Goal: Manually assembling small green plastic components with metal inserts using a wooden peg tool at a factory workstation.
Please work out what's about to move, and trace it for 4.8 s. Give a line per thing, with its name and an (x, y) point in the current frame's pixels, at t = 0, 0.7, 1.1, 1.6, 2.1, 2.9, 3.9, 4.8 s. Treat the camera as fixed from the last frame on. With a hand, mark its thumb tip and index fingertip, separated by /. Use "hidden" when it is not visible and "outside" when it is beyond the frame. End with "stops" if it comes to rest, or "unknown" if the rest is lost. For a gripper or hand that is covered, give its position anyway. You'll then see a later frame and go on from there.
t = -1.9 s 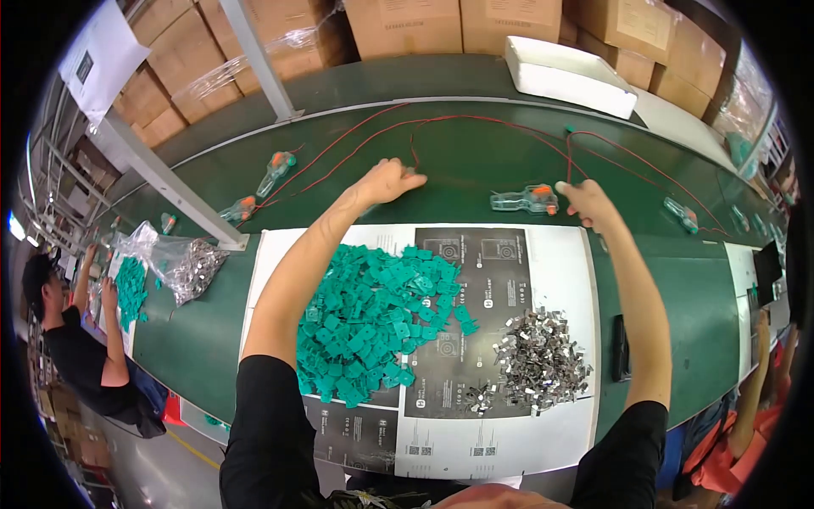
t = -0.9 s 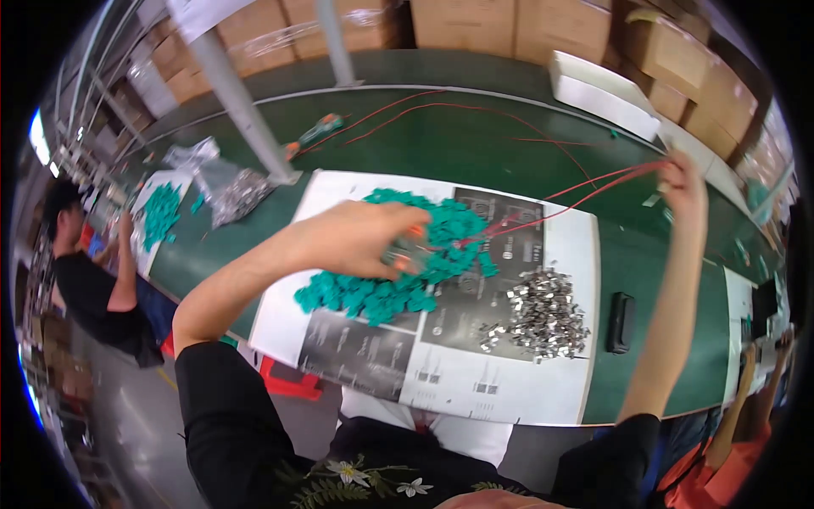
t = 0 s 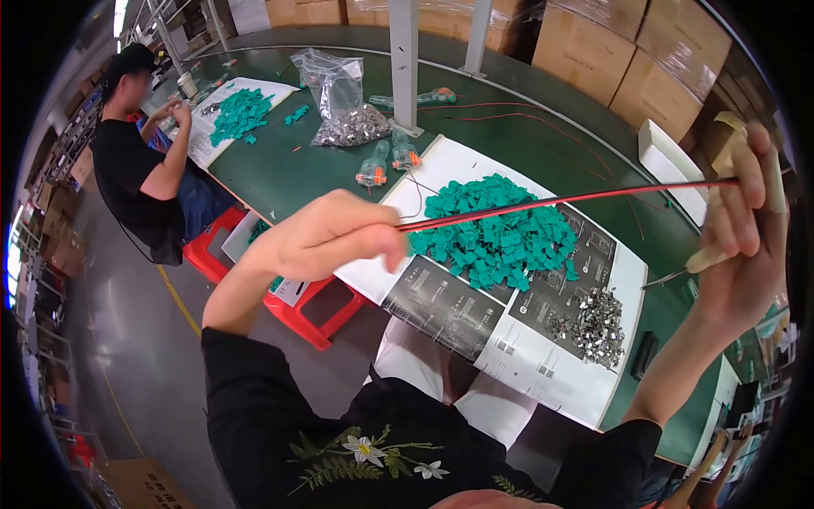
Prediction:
clear teal and orange wired device: (703, 284) (703, 284) (703, 284) (684, 287) (658, 240) (336, 164) (327, 175) (327, 175)
left hand: (396, 235)/(381, 269) (346, 395)/(347, 381) (305, 375)/(302, 357) (337, 289)/(333, 269) (366, 342)/(409, 339) (335, 151)/(338, 157) (453, 371)/(456, 369) (487, 385)/(491, 380)
right hand: (771, 178)/(746, 116) (327, 357)/(323, 357) (580, 324)/(581, 306) (679, 294)/(698, 298) (654, 262)/(668, 261) (697, 239)/(699, 229) (442, 410)/(440, 403) (505, 378)/(505, 373)

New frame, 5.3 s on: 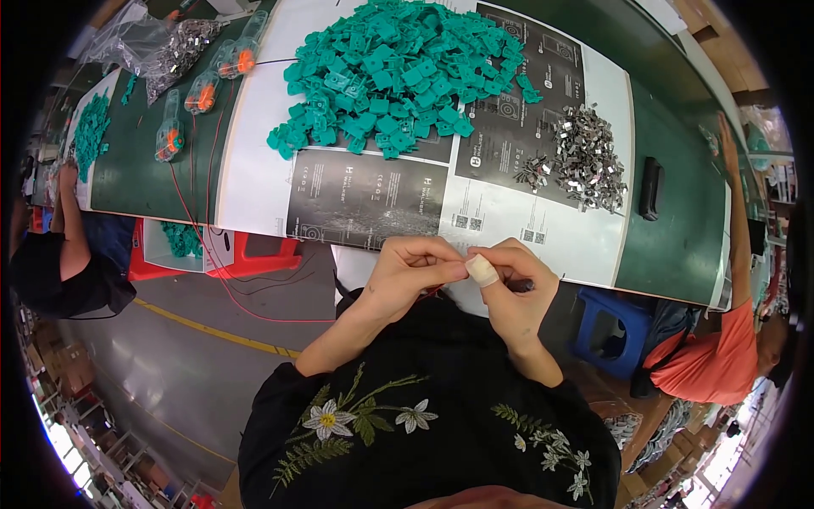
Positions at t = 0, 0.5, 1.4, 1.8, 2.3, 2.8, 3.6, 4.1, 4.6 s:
handful of green plastic pieces: hidden hidden (468, 203) (482, 218) (491, 225) stops
small metal insert: hidden hidden hidden hidden hidden (543, 175) (521, 235) (500, 257) (499, 259)
small dark peg tool: (519, 285) (515, 198) (574, 217) (565, 224) (556, 222) (560, 200) (551, 268) (538, 294) (537, 295)
left hand: (458, 267)/(462, 265) (418, 245)/(426, 239) (461, 276)/(464, 271) (486, 265)/(487, 254) (477, 265)/(479, 255) (477, 265)/(478, 255) (485, 255)/(485, 245) (483, 267)/(484, 254) (480, 269)/(483, 257)
right hand: (471, 263)/(472, 254) (461, 184)/(465, 155) (551, 201)/(555, 190) (543, 207)/(547, 196) (543, 208)/(543, 193) (549, 186)/(551, 175) (526, 246)/(527, 230) (506, 268)/(512, 258) unknown

